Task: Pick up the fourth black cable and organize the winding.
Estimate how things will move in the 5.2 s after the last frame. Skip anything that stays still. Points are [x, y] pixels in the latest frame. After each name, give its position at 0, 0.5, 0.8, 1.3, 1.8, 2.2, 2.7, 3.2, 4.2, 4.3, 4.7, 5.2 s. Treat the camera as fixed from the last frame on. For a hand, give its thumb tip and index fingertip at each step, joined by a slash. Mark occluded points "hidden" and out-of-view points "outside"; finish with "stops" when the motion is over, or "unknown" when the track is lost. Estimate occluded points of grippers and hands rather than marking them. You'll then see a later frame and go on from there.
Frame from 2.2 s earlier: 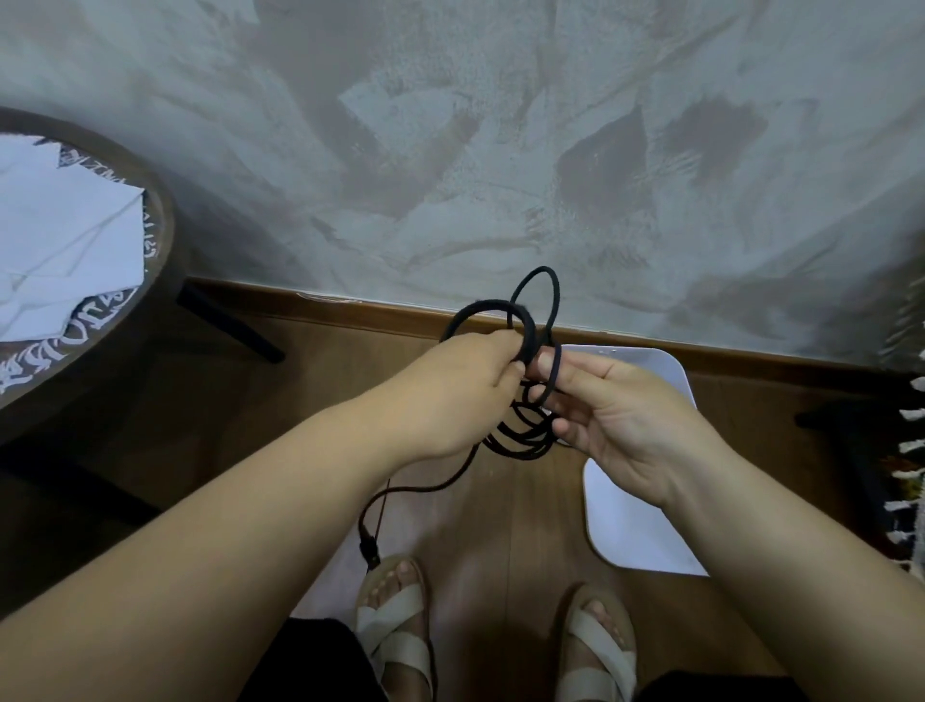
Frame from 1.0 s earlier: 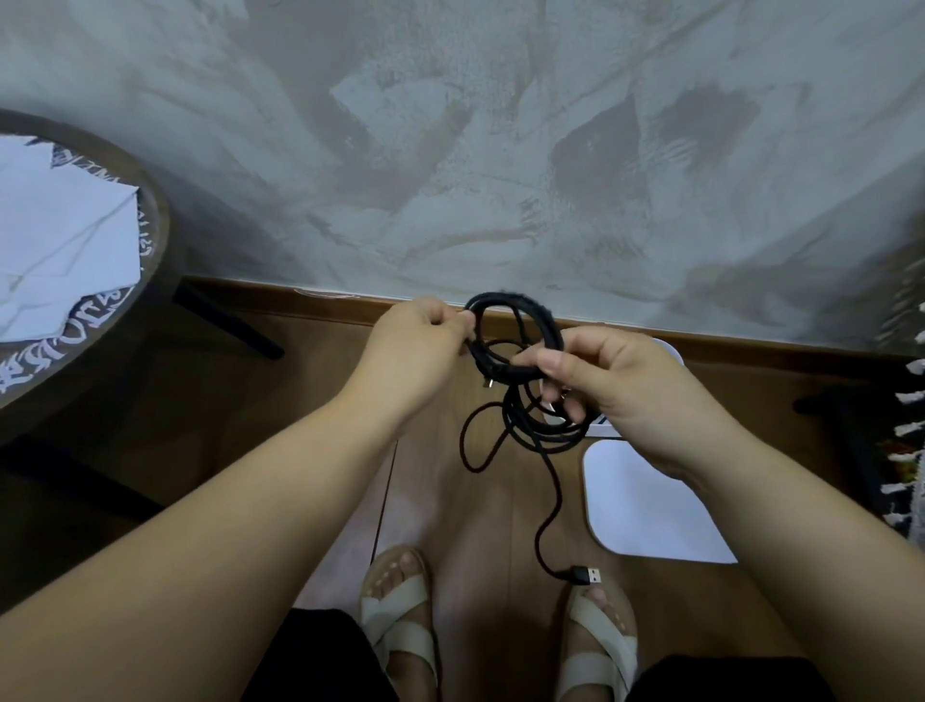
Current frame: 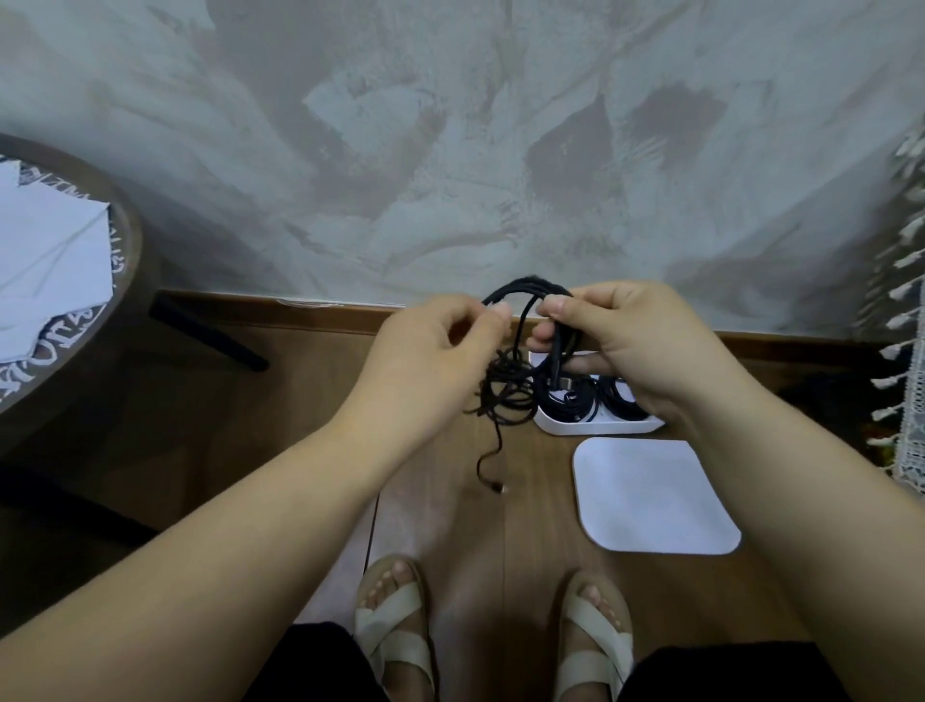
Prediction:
black USB cable: [520, 355] [500, 389] [512, 367] [498, 376] [473, 380] [486, 371] [522, 363] [516, 372] [491, 360] [483, 358] [491, 310] [486, 312]
left hand: [506, 299]/[512, 331] [503, 309]/[529, 339] [485, 271]/[493, 304] [456, 256]/[460, 284] [433, 277]/[443, 307] [438, 272]/[447, 307] [407, 291]/[414, 316] [448, 312]/[460, 339] [501, 314]/[486, 329] [492, 311]/[482, 324] [483, 308]/[479, 319] [455, 284]/[447, 290]
right hand: [541, 302]/[534, 316] [531, 294]/[519, 340] [500, 395]/[492, 371] [523, 406]/[495, 386] [526, 380]/[465, 365] [511, 361]/[497, 361] [559, 312]/[539, 324] [532, 363]/[534, 337] [510, 327]/[528, 336] [501, 341]/[511, 359] [532, 332]/[513, 302] [534, 332]/[515, 290]

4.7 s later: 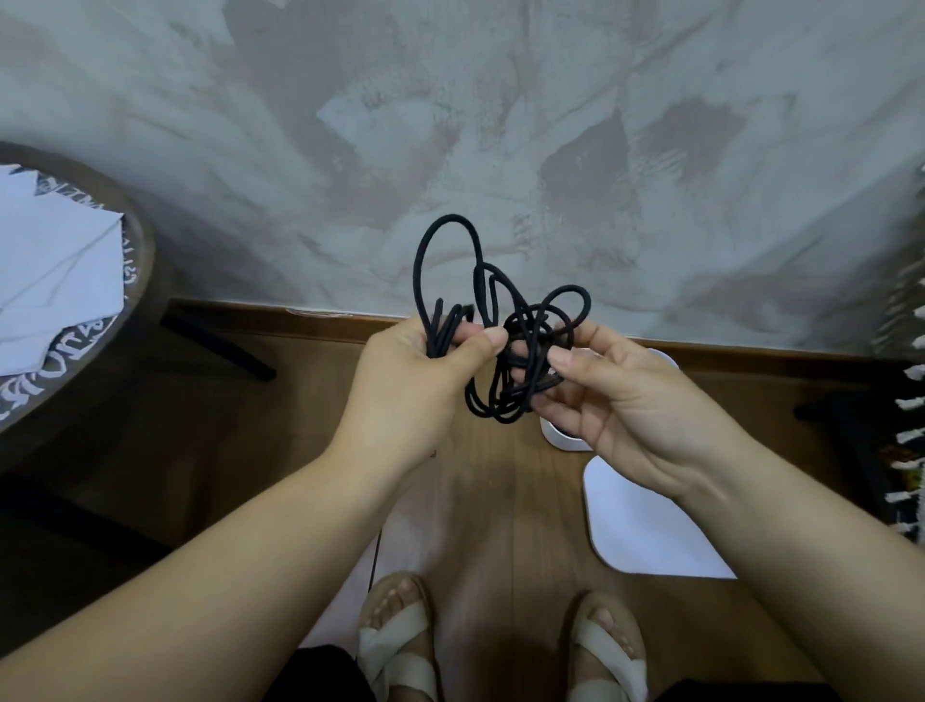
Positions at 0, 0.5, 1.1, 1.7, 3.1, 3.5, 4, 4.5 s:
black USB cable: [509, 330] [504, 331] [499, 337] [516, 339] [497, 360] [525, 347] [534, 340] [529, 350]
left hand: [500, 327]/[497, 339] [472, 303]/[462, 308] [489, 320]/[475, 347] [517, 350]/[522, 363] [530, 360]/[529, 388] [568, 393]/[580, 394] [547, 325]/[565, 391] [521, 343]/[539, 373]
right hand: [552, 355]/[530, 321] [555, 355]/[534, 310] [522, 394]/[527, 317] [557, 330]/[563, 329] [551, 341]/[586, 353] [520, 381]/[518, 393] [541, 351]/[534, 347] [547, 349]/[533, 365]

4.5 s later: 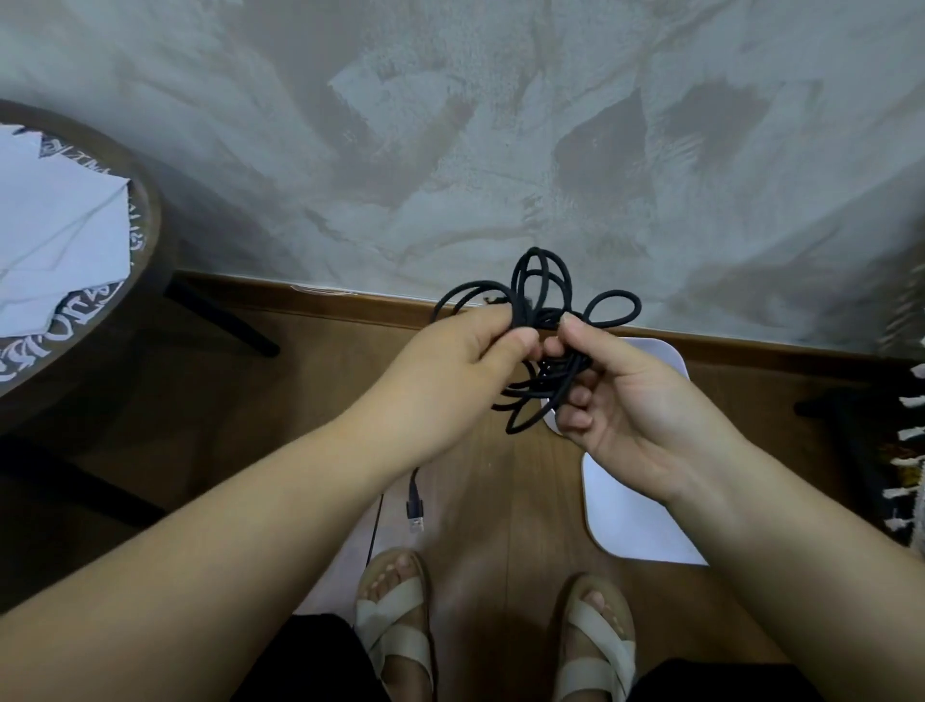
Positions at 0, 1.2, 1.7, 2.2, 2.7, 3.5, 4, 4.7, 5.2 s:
black USB cable: [541, 327] [542, 335] [553, 341] [548, 343] [563, 322] [521, 319] [502, 337] [542, 371] [497, 384]
left hand: [533, 320]/[551, 351] [528, 348]/[537, 355] [533, 350]/[553, 345] [523, 358]/[542, 364] [573, 349]/[539, 329] [492, 299]/[485, 323] [456, 341]/[445, 357] [568, 267]/[575, 331] [495, 264]/[506, 294]
right hand: [559, 327]/[544, 343] [543, 349]/[528, 351] [542, 360]/[527, 354] [517, 358]/[535, 353] [536, 338]/[532, 329] [509, 350]/[504, 348] [587, 282]/[568, 303] [532, 306]/[536, 326] [571, 274]/[576, 312]

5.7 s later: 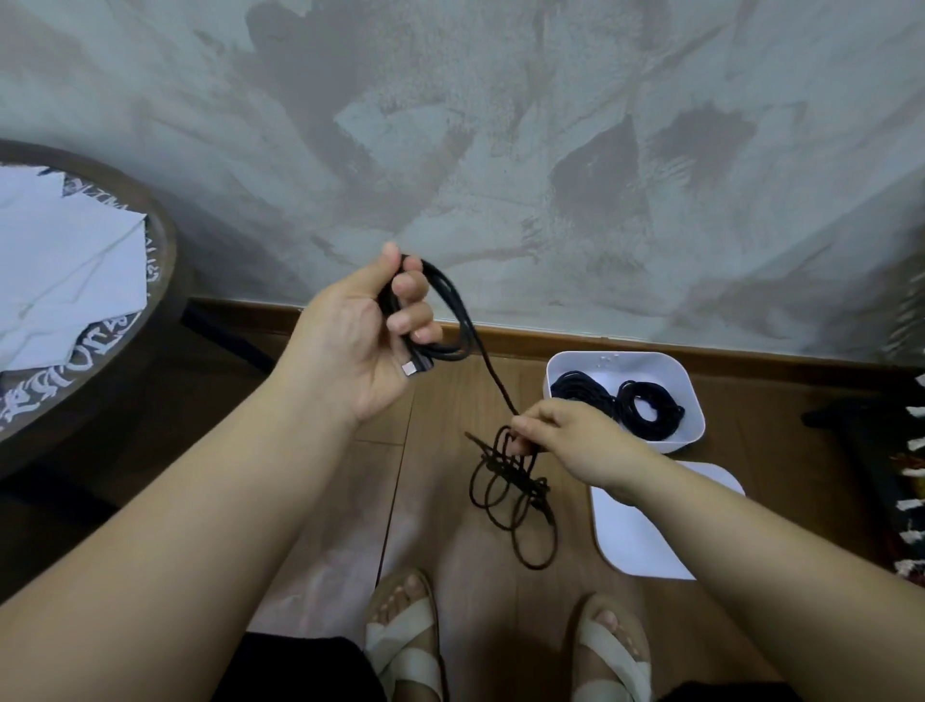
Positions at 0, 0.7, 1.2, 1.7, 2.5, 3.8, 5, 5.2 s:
black USB cable: [484, 391] [539, 456] [503, 411] [485, 384] [514, 391] [523, 417] [528, 377] [541, 365]
left hand: [403, 241]/[420, 264] [524, 353]/[505, 400] [498, 317]/[480, 358] [463, 285]/[448, 332] [482, 331]/[445, 371] [509, 349]/[486, 412] [460, 339]/[494, 363] [454, 356]/[472, 383]
right hand: [511, 416]/[510, 442] [485, 409]/[491, 423] [543, 362]/[536, 350] [513, 394]/[514, 361] [528, 392]/[523, 374] [533, 394]/[490, 375] [585, 300]/[558, 346] [629, 284]/[606, 308]

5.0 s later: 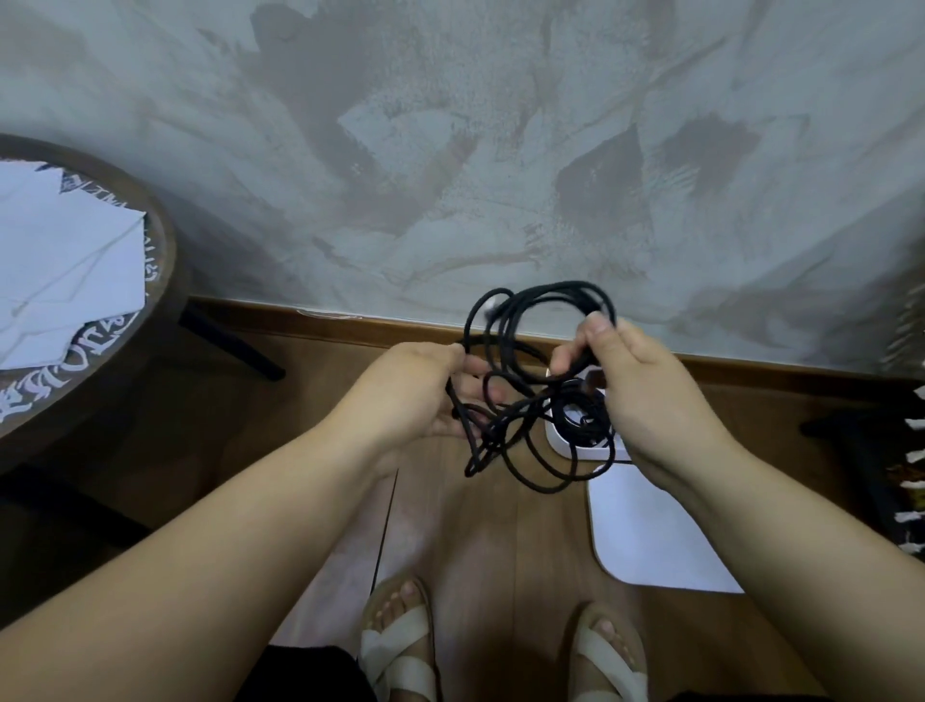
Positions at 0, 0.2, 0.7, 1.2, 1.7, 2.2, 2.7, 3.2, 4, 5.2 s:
black USB cable: [532, 385] [546, 373] [560, 371] [567, 439] [546, 457] [523, 460] [545, 431] [494, 389] [489, 400] [543, 467]
left hand: [464, 345]/[498, 370] [457, 362]/[475, 390] [445, 383]/[469, 386] [527, 290]/[520, 285] [538, 332]/[524, 368] [533, 309]/[529, 371] [545, 306]/[512, 371] [461, 269]/[441, 320] [421, 265]/[410, 312] [509, 378]/[472, 410]
right hand: [592, 308]/[563, 355] [635, 293]/[612, 317] [676, 274]/[652, 300] [546, 343]/[551, 377] [544, 340]/[542, 363] [539, 334]/[523, 369] [552, 436]/[548, 422] [541, 410]/[526, 407] [555, 412]/[542, 433] [546, 398]/[541, 408]

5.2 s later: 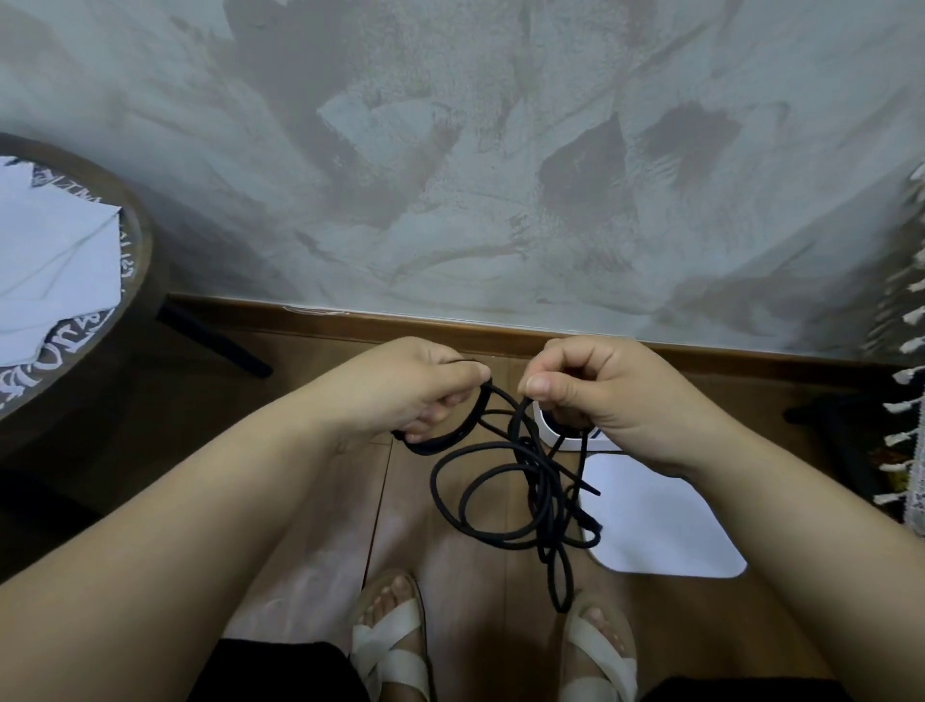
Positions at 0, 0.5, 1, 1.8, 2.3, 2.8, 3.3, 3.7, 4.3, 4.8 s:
black USB cable: [523, 456] [542, 472] [547, 436] [527, 400] [536, 431] [528, 458] [500, 393] [483, 379] [466, 382] [481, 405]
left hand: [491, 368]/[453, 402] [555, 345]/[518, 445] [522, 371]/[495, 419] [452, 355]/[484, 360] [462, 249]/[487, 269] [546, 339]/[522, 389] [485, 275]/[470, 331] [435, 242]/[419, 298] [377, 228]/[367, 271] [373, 271]/[369, 309]
right hand: [524, 387]/[520, 397] [529, 397]/[529, 379] [526, 351]/[528, 370] [630, 290]/[616, 317] [516, 330]/[518, 357] [517, 335]/[532, 343] [481, 463]/[509, 435] [518, 423]/[511, 403] [496, 433]/[489, 406] [520, 396]/[507, 404]

